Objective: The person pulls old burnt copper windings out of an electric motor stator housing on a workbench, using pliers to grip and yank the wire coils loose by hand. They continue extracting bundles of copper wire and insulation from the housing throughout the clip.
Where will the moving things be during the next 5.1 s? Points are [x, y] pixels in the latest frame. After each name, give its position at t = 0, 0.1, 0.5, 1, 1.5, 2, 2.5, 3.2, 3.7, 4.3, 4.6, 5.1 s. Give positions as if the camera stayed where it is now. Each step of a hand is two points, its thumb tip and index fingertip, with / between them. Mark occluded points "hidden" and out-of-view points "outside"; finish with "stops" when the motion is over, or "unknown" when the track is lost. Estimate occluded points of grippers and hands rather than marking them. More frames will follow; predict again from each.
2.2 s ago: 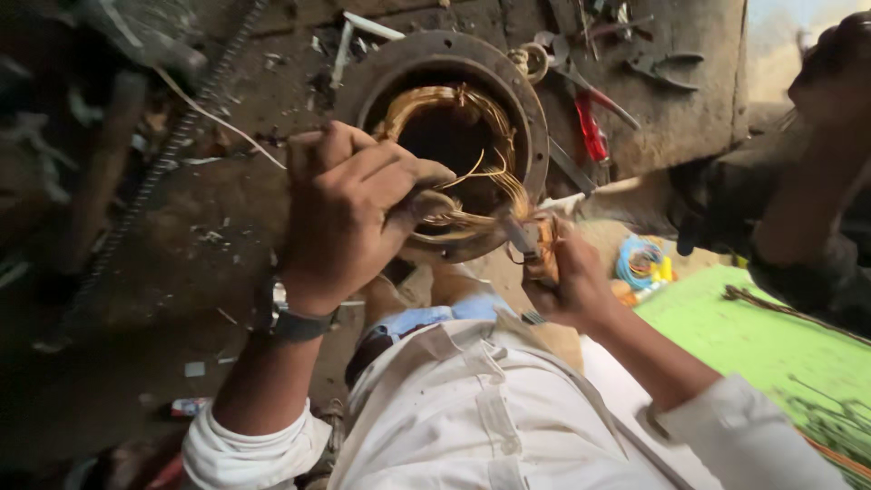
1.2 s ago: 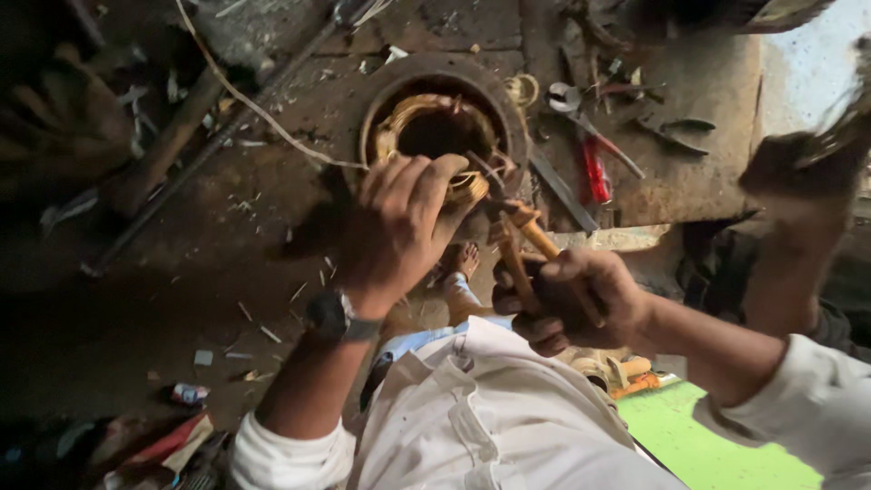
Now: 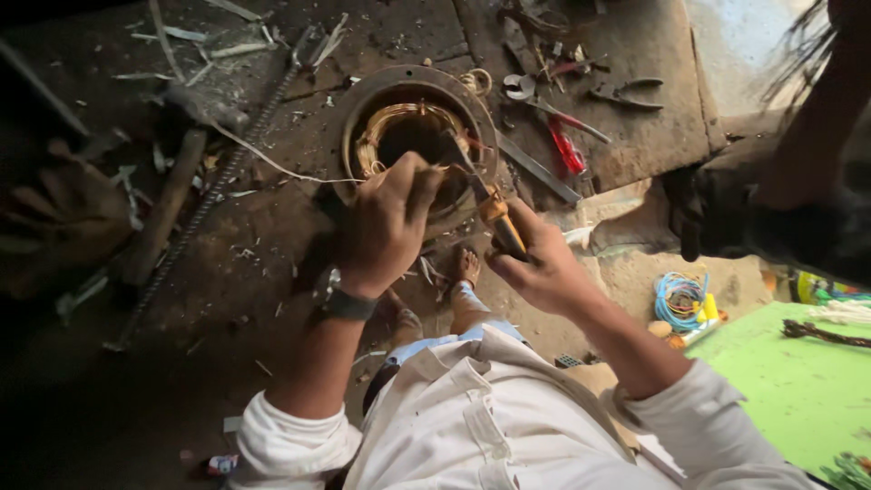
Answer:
orange-handled pliers: [493, 211] [496, 206] [497, 205] [507, 202] [500, 203] [512, 243] [541, 196] [542, 72] [561, 149] [534, 155] [520, 159] [527, 153]
bundle of copper wire: hidden hidden [433, 175] [439, 157] [445, 168] [440, 207] [471, 143] outside [116, 257] [140, 269] [180, 221] outside
left hand: [440, 170]/[425, 178] [451, 155]/[432, 170] [448, 136]/[431, 155] [422, 156]/[405, 192] [429, 183]/[417, 211] [416, 164]/[395, 209] [437, 127]/[419, 182] [317, 52]/[275, 141] [102, 351]/[138, 368] [120, 342]/[138, 359] [132, 300]/[144, 319] outside/[494, 2]
right hand: [497, 261]/[493, 221] [491, 252]/[486, 215] [513, 252]/[498, 224] [567, 235]/[520, 243] [542, 245]/[520, 261] [503, 269]/[498, 255] [541, 251]/[528, 238] [539, 154]/[522, 116] [570, 184]/[576, 151] [536, 182]/[534, 166] [534, 189]/[536, 140] [654, 63]/outside

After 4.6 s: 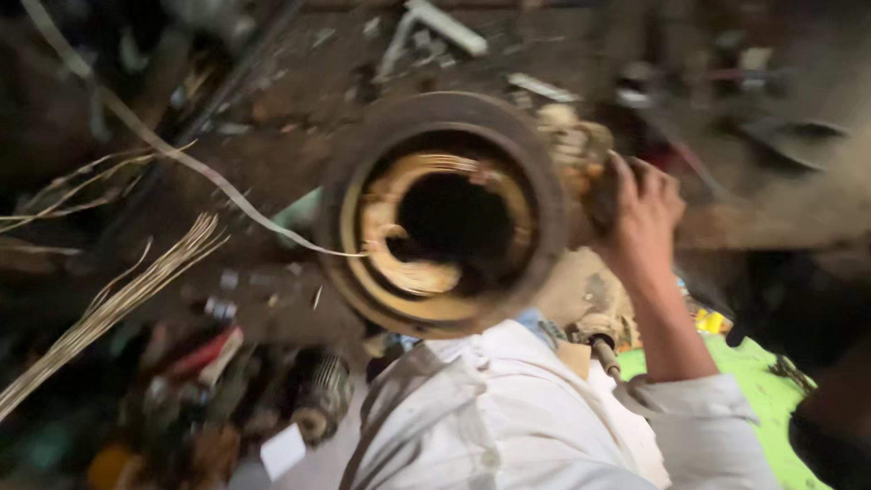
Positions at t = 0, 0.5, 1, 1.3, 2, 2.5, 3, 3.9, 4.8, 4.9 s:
orange-handled pliers: [596, 184] [572, 158] stops
bundle of copper wire: [95, 272] hidden hidden outside [794, 367] outside outside outside outside outside
right hand: [596, 214]/[627, 159] outside [864, 264]/outside [669, 295]/outside [682, 203]/[600, 198] outside/[838, 143] outside outside [679, 201]/[694, 150] [734, 197]/[674, 174]

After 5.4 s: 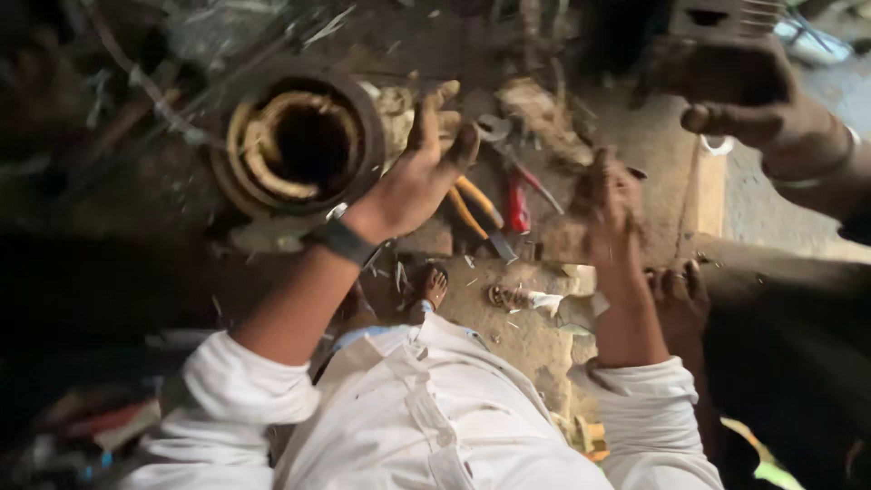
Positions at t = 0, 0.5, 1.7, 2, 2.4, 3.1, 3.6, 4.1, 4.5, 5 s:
motor stator housing: [299, 144] [299, 144] [266, 136] [249, 121] [261, 124] [267, 145] [251, 148] [241, 149] [249, 144] [242, 148]
black-handled cutters: [612, 180] [612, 180] [612, 180] [612, 180] [604, 171] [616, 184] [571, 227] [514, 273] [496, 270] [433, 204]
bundle of copper wire: [547, 122] [548, 81] [507, 103] stops
left hand: [474, 138]/[466, 92] [251, 270]/[247, 248] [221, 184]/[236, 160] [286, 235]/[271, 167] [313, 182]/[302, 152] [273, 210]/[283, 185] [265, 212]/[275, 185] [263, 211]/[275, 186] [274, 217]/[282, 196] [268, 216]/[279, 194]
right hand: [605, 134]/[589, 169] [549, 115]/[566, 36] [541, 222]/[550, 208] [564, 173]/[598, 143] [568, 161]/[580, 153] [604, 229]/[593, 226] [542, 306]/[516, 293] [467, 328]/[456, 304] [411, 309]/[415, 276] [352, 249]/[342, 201]

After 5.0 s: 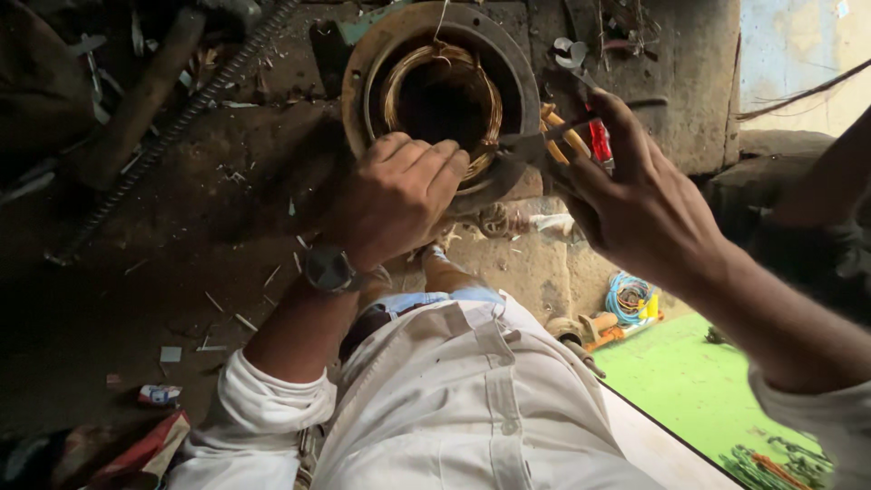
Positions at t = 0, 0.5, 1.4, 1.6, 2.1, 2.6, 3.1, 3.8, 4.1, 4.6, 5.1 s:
motor stator housing: [441, 105] [442, 103] [428, 96] [428, 97] [428, 100] [433, 106] [440, 96] [430, 97] [423, 89] [417, 94] [432, 91]
black-handled cutters: [558, 139] [557, 131] [553, 137] [543, 152] [538, 150] [558, 144] [562, 153] [553, 125] [551, 138] [550, 155] [587, 165]
left hand: [448, 180]/[458, 152] [457, 178]/[467, 157] [454, 191]/[451, 183] [456, 192]/[451, 184] [453, 183]/[448, 181] [451, 184]/[450, 175] [482, 156]/[482, 112] [468, 149]/[473, 113] [463, 145]/[471, 100] [461, 143]/[457, 97] [487, 152]/[460, 111]
right hand: [567, 198]/[558, 148] [573, 192]/[531, 141] [565, 186]/[559, 134] [582, 188]/[567, 131] [576, 168]/[562, 115] [553, 169]/[557, 140] [574, 192]/[588, 176] [549, 217]/[537, 146] [545, 206]/[534, 141] [585, 182]/[592, 156] [588, 188]/[579, 202]

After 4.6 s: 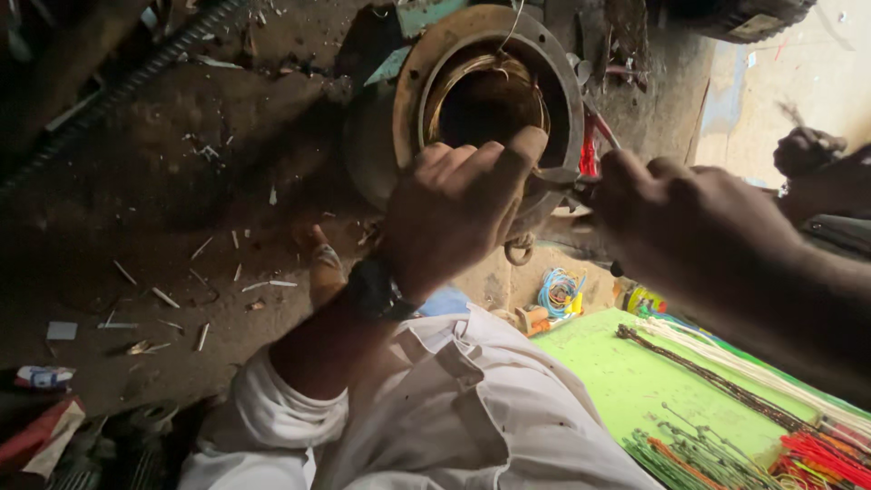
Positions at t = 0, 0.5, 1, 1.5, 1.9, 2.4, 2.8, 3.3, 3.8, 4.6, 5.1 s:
motor stator housing: [483, 116] [503, 118] [494, 117] [479, 86] [459, 84] [447, 77] [448, 83] [461, 84] [463, 72] [447, 66] [442, 54]
black-handled cutters: [572, 185] [593, 194] [619, 179] [626, 153] [564, 79] [546, 88] [563, 71] [603, 108] [603, 122] [574, 67] [555, 86]
left hand: [518, 175]/[533, 131] [547, 192]/[528, 144] [513, 198]/[511, 164] [506, 170]/[467, 106] [508, 175]/[480, 108] [512, 171]/[492, 79] [508, 162]/[484, 76] [504, 146]/[484, 91] [514, 96]/[492, 94] [535, 124]/[533, 69] [516, 108]/[524, 70]
right hand: [617, 225]/[626, 200] [598, 221]/[583, 231] [626, 198]/[619, 214] [662, 186]/[674, 150] [614, 109]/[621, 79] [606, 98]/[598, 54] [604, 68]/[612, 41] [575, 138]/[568, 134] [602, 173]/[593, 165] [588, 131]/[579, 70] [607, 133]/[587, 79]

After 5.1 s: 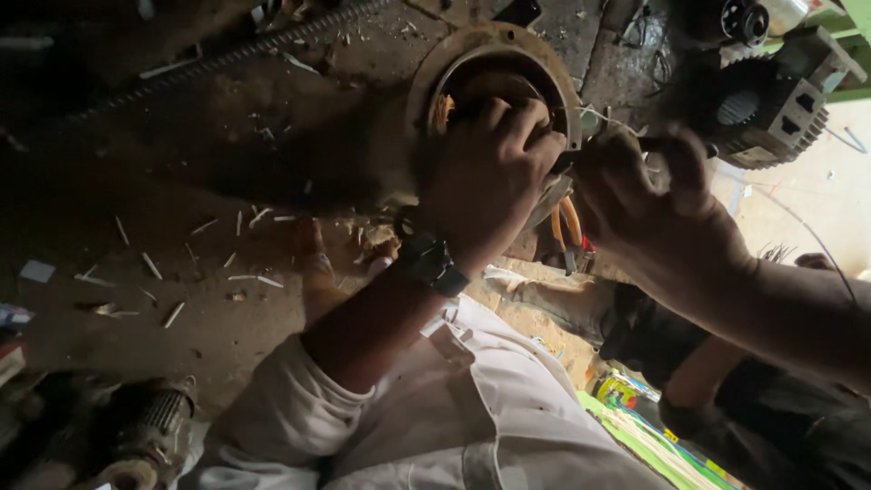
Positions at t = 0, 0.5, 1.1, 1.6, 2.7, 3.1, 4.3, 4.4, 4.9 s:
motor stator housing: [493, 109] [500, 121] [477, 137] [493, 126] [501, 135] [503, 132] [506, 127] [510, 129] [518, 132]
orange-handled pliers: [565, 218] [565, 218] [565, 218] [568, 205] [569, 203] [560, 186] [535, 237] [541, 225] [554, 206]
black-handled cutters: [578, 158] [616, 186] [649, 247] [635, 253] stops
left hand: [543, 166]/[556, 138] [548, 161]/[554, 75] [466, 178]/[476, 63] [505, 168]/[492, 89] [515, 164]/[490, 149] [521, 179]/[488, 164] [522, 230]/[495, 166] [534, 227]/[495, 163] [543, 183]/[520, 158]
right hand: [614, 206]/[606, 158] [598, 211]/[627, 197] [629, 248]/[656, 243] [565, 230]/[580, 202] [596, 265]/[583, 254] [577, 240]/[571, 224] [541, 290]/[551, 242] [548, 284]/[566, 235] [590, 270]/[559, 259]

